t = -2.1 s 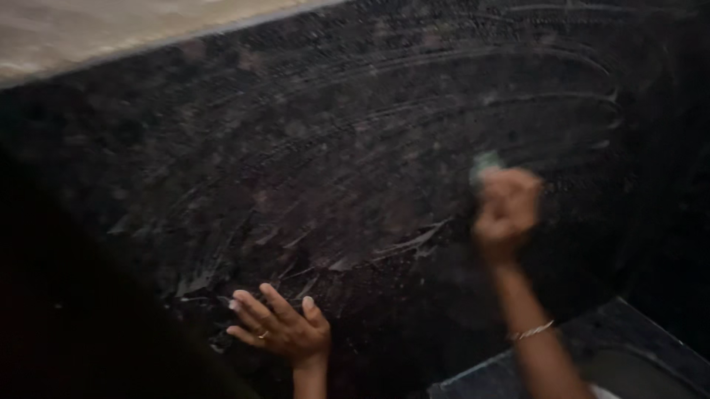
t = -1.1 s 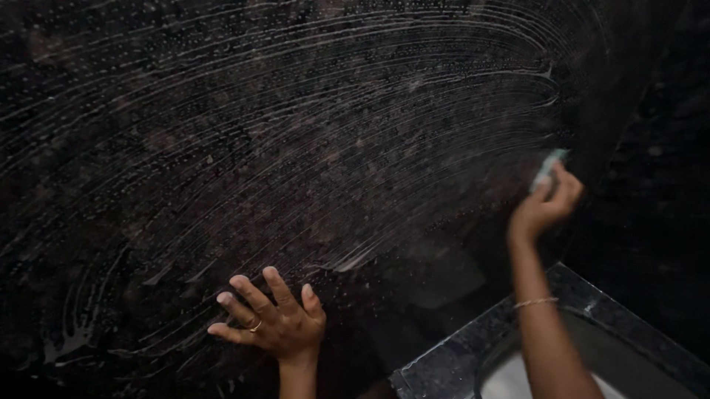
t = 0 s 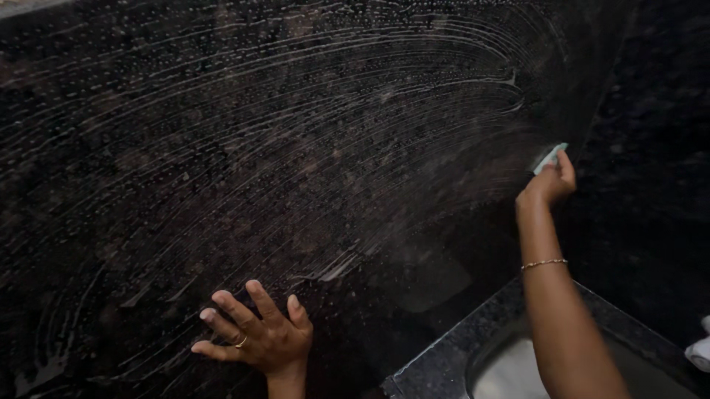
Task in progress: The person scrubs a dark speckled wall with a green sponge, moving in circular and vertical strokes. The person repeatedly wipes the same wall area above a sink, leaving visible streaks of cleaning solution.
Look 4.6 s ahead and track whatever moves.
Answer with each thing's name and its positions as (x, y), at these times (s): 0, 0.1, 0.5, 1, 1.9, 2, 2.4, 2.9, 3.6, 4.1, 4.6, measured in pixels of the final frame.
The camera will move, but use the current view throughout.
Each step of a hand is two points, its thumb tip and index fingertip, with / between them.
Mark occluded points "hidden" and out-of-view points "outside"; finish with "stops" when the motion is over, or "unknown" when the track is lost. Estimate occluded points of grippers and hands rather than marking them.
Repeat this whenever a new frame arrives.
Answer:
green sponge: (549, 158) (543, 147) (361, 147) (553, 120) (576, 68) (574, 57) (335, 56) (600, 4) hidden hidden outside
right hand: (550, 159)/(560, 145) (542, 148)/(554, 132) (372, 162)/(352, 153) (554, 118)/(564, 104) (572, 69)/(582, 48) (572, 58)/(582, 36) (367, 67)/(347, 51) outside unknown

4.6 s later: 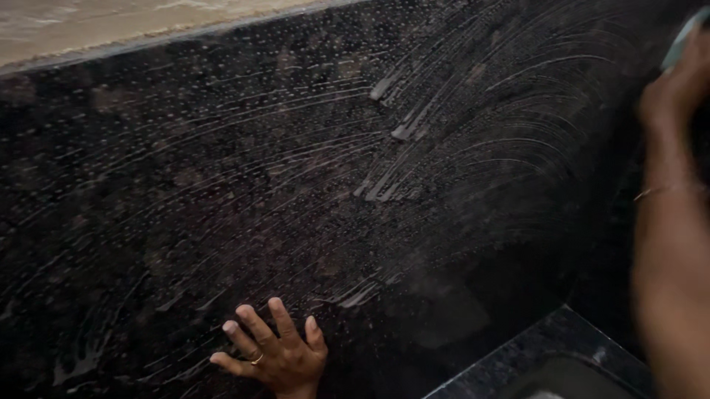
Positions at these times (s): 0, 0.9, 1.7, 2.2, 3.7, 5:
green sponge: (683, 41) hidden (239, 71) (58, 120) (133, 397) (138, 195)
left hand: (309, 321)/(271, 298) (315, 321)/(278, 299) (322, 326)/(291, 302) (280, 353)/(245, 328) outside outside
right hand: (677, 77)/(682, 49) (681, 1)/(674, 3) (177, 169)/(207, 67) (100, 235)/(82, 139) outside (158, 293)/(156, 212)

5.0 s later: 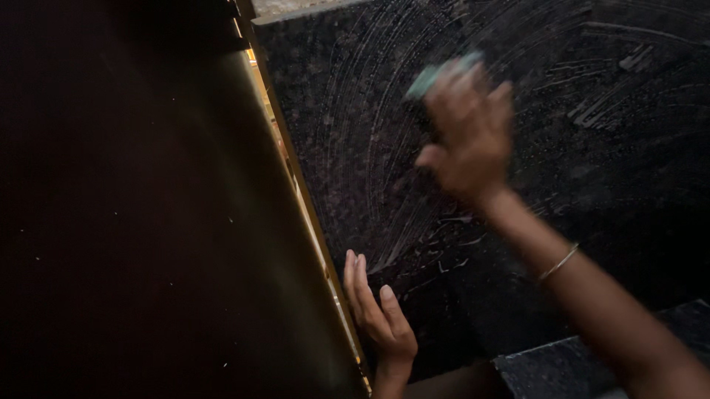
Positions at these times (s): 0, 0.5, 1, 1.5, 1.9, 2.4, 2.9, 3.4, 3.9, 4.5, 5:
green sponge: (442, 75) (551, 109) (427, 180) (684, 32) (419, 67) (502, 64) (581, 61) (642, 59) (374, 220) (475, 77) (371, 305)
left hand: (380, 287)/(358, 255) (389, 280)/(360, 252) (391, 273)/(357, 248) (414, 269)/(372, 243) (438, 270)/(405, 238) (444, 281)/(413, 243) (445, 278)/(420, 240) (423, 283)/(397, 248) (396, 286)/(351, 265) (349, 304)/(324, 275) (310, 318)/(292, 287)
right hand: (431, 151)/(441, 93) (529, 164)/(545, 119) (430, 230)/(430, 185) (641, 79)/(680, 34) (423, 141)/(430, 79) outside (532, 133)/(574, 83) (599, 106)/(630, 68) (384, 269)/(372, 229) (439, 155)/(461, 97) (390, 333)/(364, 313)

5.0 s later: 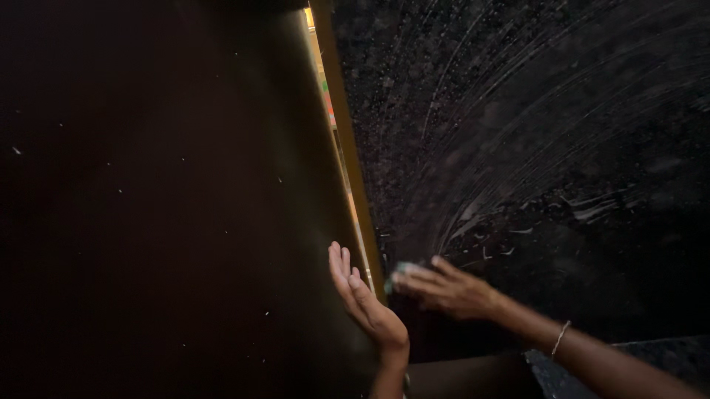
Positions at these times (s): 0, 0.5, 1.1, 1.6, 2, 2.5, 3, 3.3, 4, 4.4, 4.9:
green sponge: (401, 276) (391, 230) outside (463, 293) outside (468, 266) outside (643, 163) outside (589, 144) outside
left hand: (349, 278)/(331, 246) (348, 278)/(333, 247) (390, 272)/(369, 242) (464, 271)/(430, 239) (476, 270)/(449, 236) (494, 262)/(462, 229) (501, 273)/(464, 229) (516, 277)/(491, 227) (517, 279)/(494, 225) (519, 273)/(495, 226) (516, 279)/(491, 226)
right hand: (417, 305)/(394, 282) (404, 268)/(389, 242) (670, 120)/outside (473, 316)/(455, 302) (694, 211)/outside (473, 298)/(463, 272) outside (603, 213)/(627, 173) outside (576, 212)/(588, 156) outside

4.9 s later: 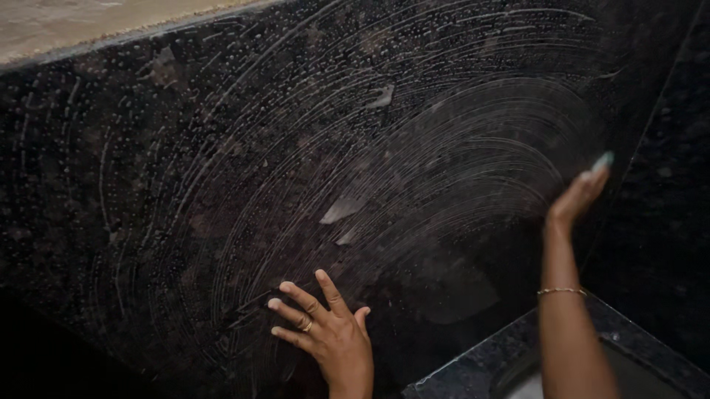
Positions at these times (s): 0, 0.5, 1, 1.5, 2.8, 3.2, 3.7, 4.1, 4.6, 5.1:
green sponge: (601, 164) (442, 98) (634, 109) (361, 92) outside outside outside (626, 46) (669, 117) (659, 157)
left hand: (369, 309)/(317, 269) (372, 307)/(318, 268) (371, 308)/(316, 266) (382, 272)/(357, 209) (378, 245)/(357, 152) (388, 228)/(357, 127) (412, 207)/(376, 106) (416, 211)/(380, 109) (416, 208)/(381, 110) (422, 205)/(389, 108)
right hand: (592, 170)/(609, 155) (433, 175)/(448, 113) (618, 117)/(641, 101) (377, 181)/(370, 112) (396, 79)/outside outside (534, 45)/outside unknown

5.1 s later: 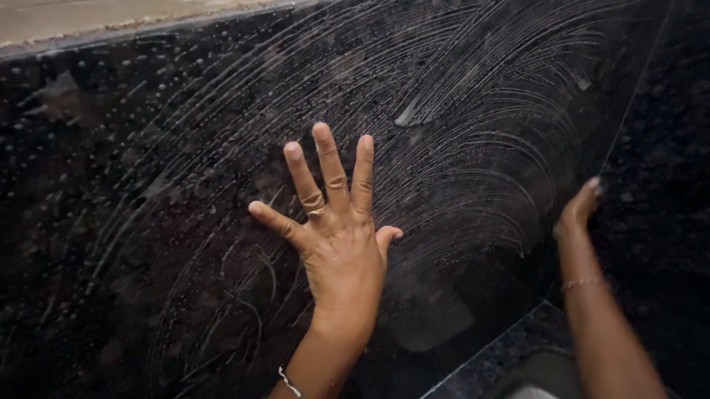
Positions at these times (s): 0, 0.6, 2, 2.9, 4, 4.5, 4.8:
green sponge: (597, 185) (546, 30) (621, 90) (628, 76) (350, 62) (461, 49) (495, 34)
left hand: (399, 234)/(367, 137) (394, 230)/(366, 134) (401, 229)/(374, 136) (398, 232)/(379, 146) (266, 297)/(218, 265) (265, 295)/(216, 265) (259, 297)/(208, 268)
right hand: (599, 176)/(594, 182) (512, 96)/(551, 51) (614, 88)/(618, 74) (627, 75)/(632, 56) (370, 112)/(358, 85) (467, 47)/(476, 32) (499, 35)/(506, 24)

